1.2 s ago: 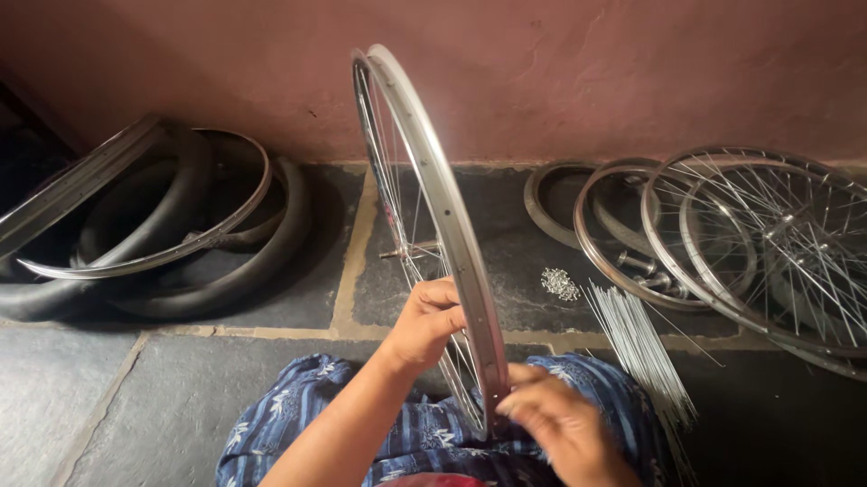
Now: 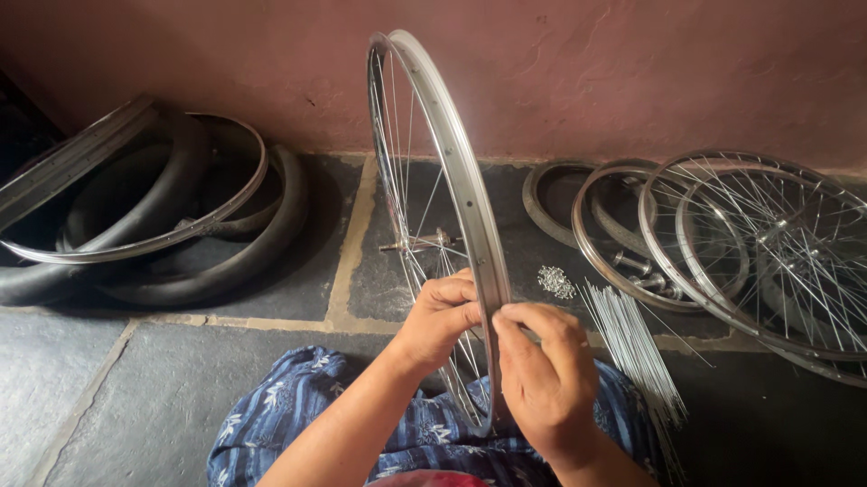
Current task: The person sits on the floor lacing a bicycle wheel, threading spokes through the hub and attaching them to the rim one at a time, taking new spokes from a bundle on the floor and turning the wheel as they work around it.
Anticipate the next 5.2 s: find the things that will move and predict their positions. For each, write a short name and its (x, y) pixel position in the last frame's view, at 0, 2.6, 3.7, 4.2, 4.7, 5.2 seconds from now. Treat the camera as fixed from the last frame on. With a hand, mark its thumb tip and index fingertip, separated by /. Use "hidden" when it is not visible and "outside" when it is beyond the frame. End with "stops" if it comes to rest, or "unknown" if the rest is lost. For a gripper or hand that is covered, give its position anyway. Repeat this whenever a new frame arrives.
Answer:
partly laced silver bicycle wheel: (433, 241) (473, 209) (476, 203) (470, 202) stops
left hand: (487, 310)/(495, 308) (520, 272)/(529, 278) (517, 262)/(528, 272) (513, 267)/(524, 279) (516, 268)/(526, 281) (514, 270)/(523, 271)

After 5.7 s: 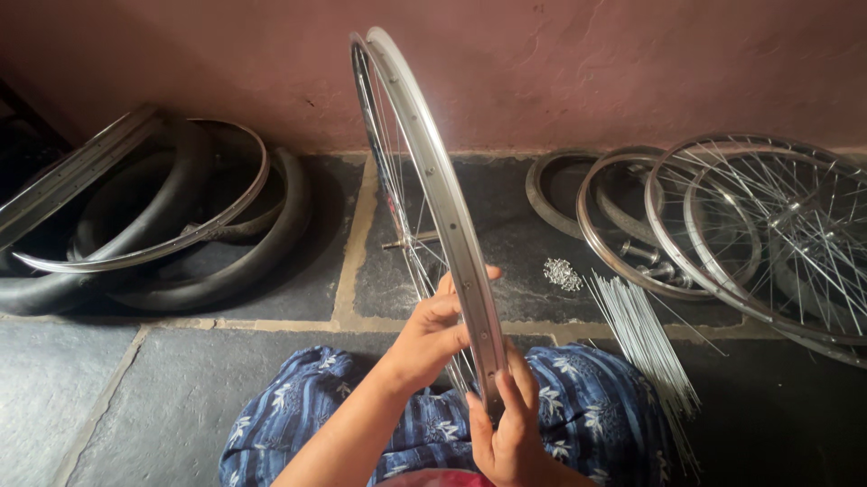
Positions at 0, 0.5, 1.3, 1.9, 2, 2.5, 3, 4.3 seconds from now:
partly laced silver bicycle wheel: (427, 237) (425, 223) (379, 205) (421, 196) (425, 195) (434, 193) (436, 191) (422, 168)
left hand: (481, 334)/(495, 324) (444, 295)/(453, 271) (340, 281)/(277, 218) (366, 307)/(345, 261) (368, 305)/(348, 258) (381, 289)/(361, 239) (373, 265)/(361, 215) (340, 227)/(326, 180)
right hand: (474, 394)/(503, 369) (446, 374)/(480, 326) (408, 395)/(390, 376) (618, 325)/(627, 326) (616, 320)/(627, 321) (643, 317)/(648, 319) (640, 262)/(636, 253) (562, 201)/(544, 203)

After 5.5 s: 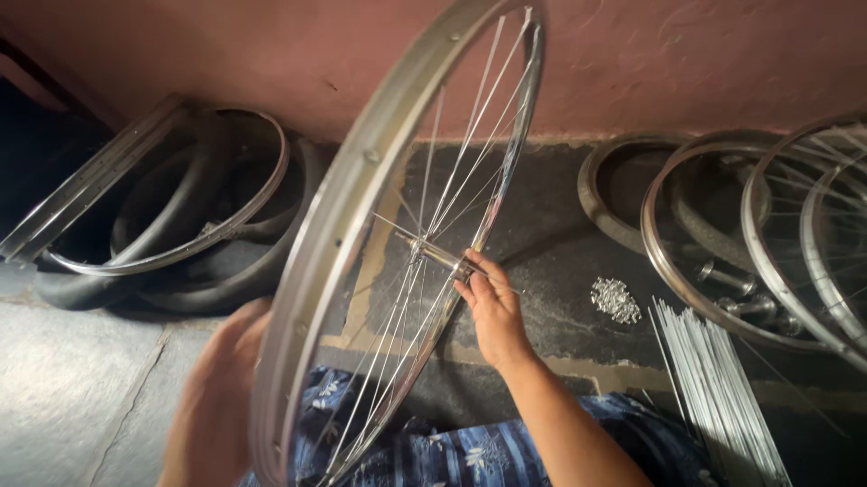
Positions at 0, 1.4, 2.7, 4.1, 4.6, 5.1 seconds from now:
partly laced silver bicycle wheel: (413, 250) (391, 266) (362, 286) (299, 317) (295, 260) (319, 216)
thin metal spoke: (440, 252) (352, 235) (320, 351) hidden hidden hidden
left hand: (220, 359)/(267, 304) (338, 191)/(286, 170) (186, 408)/(290, 362) outside (147, 425)/(132, 397) (217, 360)/(214, 336)
right hand: (476, 274)/(466, 254) (458, 293)/(449, 263) (424, 300)/(427, 260) (428, 352)/(416, 325) (605, 328)/(605, 318) (600, 292)/(603, 285)

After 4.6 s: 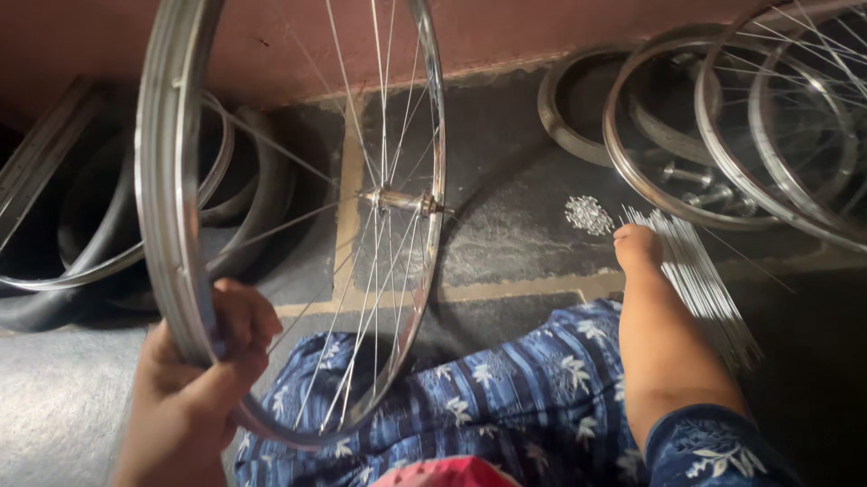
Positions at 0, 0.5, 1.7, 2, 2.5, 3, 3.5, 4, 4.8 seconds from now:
partly laced silver bicycle wheel: (345, 200) (354, 157) (294, 332) (301, 319) (295, 322) (276, 347) (261, 367) (256, 363) (251, 357)
left hand: (255, 366)/(236, 345) (299, 302)/(289, 282) (405, 484)/(400, 450) (366, 449)/(392, 425) (372, 438)/(383, 422) (365, 448)/(379, 436) (372, 437)/(387, 425) (373, 434)/(385, 423) (362, 433)/(379, 414)
right hand: (610, 232)/(608, 224) (599, 202)/(600, 196) outside outside outside outside outside outside outside

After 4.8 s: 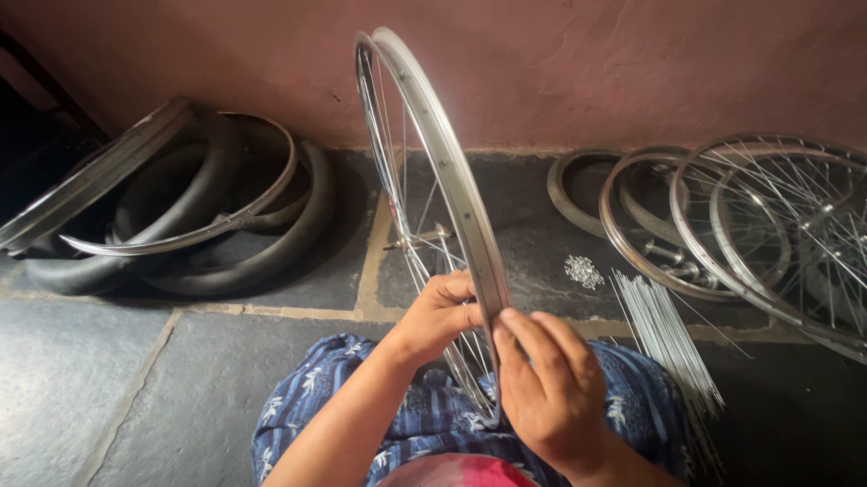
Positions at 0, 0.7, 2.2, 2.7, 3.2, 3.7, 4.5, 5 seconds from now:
left hand: (489, 316)/(498, 309) (475, 320)/(489, 316) (484, 316)/(497, 316) (483, 318)/(495, 313) (462, 286)/(457, 273) (475, 264)/(487, 263) (495, 365)/(495, 352) (464, 328)/(465, 300)
right hand: (501, 339)/(500, 325) (504, 358)/(492, 327) (506, 378)/(500, 340) (506, 377)/(500, 340) (505, 376)/(502, 338) (507, 373)/(504, 335) (510, 364)/(490, 363) (490, 356)/(467, 355)

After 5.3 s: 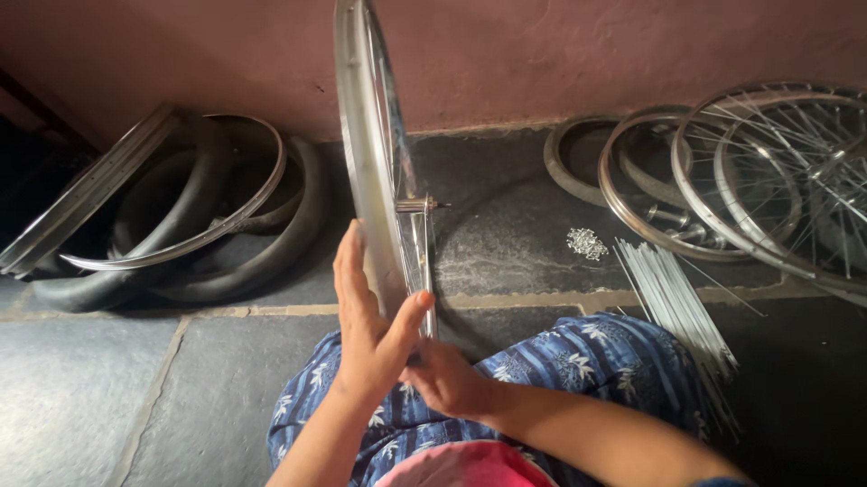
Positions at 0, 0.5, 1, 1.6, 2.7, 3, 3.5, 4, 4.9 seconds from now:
partly laced silver bicycle wheel: (393, 203) (387, 210) (397, 209) (415, 194) (416, 172) (412, 174) (419, 175) (449, 168) (421, 197)
thin metal spoke: hidden hidden hidden hidden (523, 191) (520, 194) (502, 197) (464, 196) (412, 202)
left hand: (420, 294)/(354, 233) (369, 327)/(334, 257) (342, 350)/(312, 289) (358, 322)/(332, 253) (312, 271)/(290, 199) (306, 276)/(283, 200) (320, 276)/(298, 201) (371, 274)/(350, 202) (360, 203)/(362, 203)
right hand: (411, 370)/(406, 357) (459, 357)/(447, 346) (651, 311)/(653, 316) (696, 311)/(697, 318) (630, 190)/(598, 196) (623, 193)/(592, 198) (589, 194)/(572, 199) (546, 190)/(536, 194) (478, 211)/(476, 189)

